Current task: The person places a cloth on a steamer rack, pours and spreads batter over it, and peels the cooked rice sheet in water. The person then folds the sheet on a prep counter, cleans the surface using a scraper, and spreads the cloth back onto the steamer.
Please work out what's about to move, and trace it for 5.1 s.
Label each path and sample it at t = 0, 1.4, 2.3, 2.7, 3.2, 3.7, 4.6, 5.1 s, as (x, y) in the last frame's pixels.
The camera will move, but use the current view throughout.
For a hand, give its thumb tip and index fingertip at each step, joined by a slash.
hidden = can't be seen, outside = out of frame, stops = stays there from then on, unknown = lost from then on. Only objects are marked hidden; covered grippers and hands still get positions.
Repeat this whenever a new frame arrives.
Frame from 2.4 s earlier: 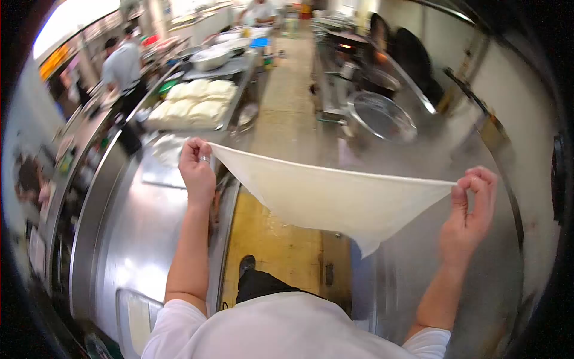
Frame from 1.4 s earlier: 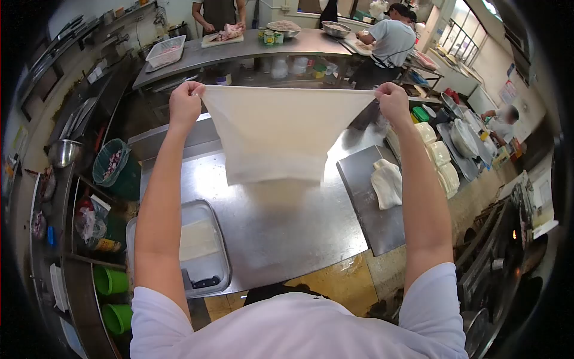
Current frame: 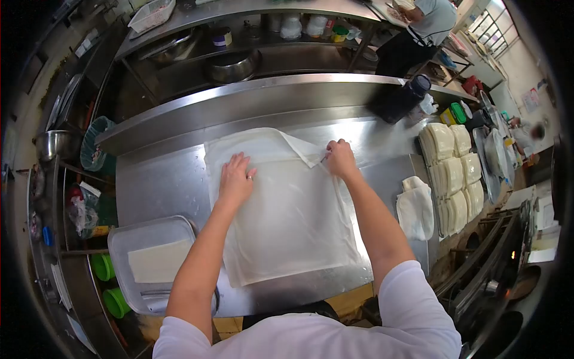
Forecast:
white steaming cloth: (285, 211) (282, 207) (287, 257) (292, 258) (292, 258) (292, 258) hidden hidden
left hand: (252, 172)/(247, 159) (211, 154)/(207, 152) (227, 302)/(227, 292) (317, 323)/(318, 310) outside/(346, 353) outside outside outside
right hand: (330, 154)/(330, 148) (323, 139)/(323, 136) (350, 277)/(347, 273) (347, 315)/(347, 304) outside/(356, 352) outside outside outside

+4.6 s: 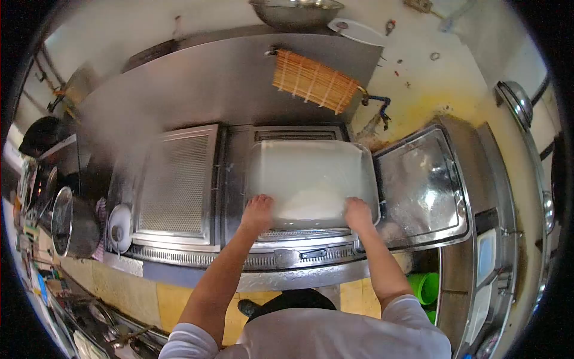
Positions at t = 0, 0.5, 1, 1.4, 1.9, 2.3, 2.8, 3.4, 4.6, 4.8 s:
white steaming cloth: (309, 196) (324, 175) (320, 174) (326, 165) (244, 209) (68, 225) (46, 239) (39, 245) (130, 185) (134, 182)
left hand: (267, 212)/(271, 202) (276, 171)/(277, 168) (272, 157)/(272, 155) (252, 153)/(257, 147) (152, 129)/(152, 117) (30, 171)/(35, 165) (18, 189)/(23, 187) (25, 201)/(29, 199) (136, 158)/(136, 159) (139, 154)/(138, 154)
right hand: (348, 211)/(348, 204) (354, 170)/(352, 166) (355, 167)/(355, 164) (376, 163)/(377, 162) (428, 108)/(423, 96) (189, 29)/(202, 49) (43, 184)/(51, 178) (64, 230)/(69, 226) (215, 152)/(219, 152) (221, 148)/(224, 148)

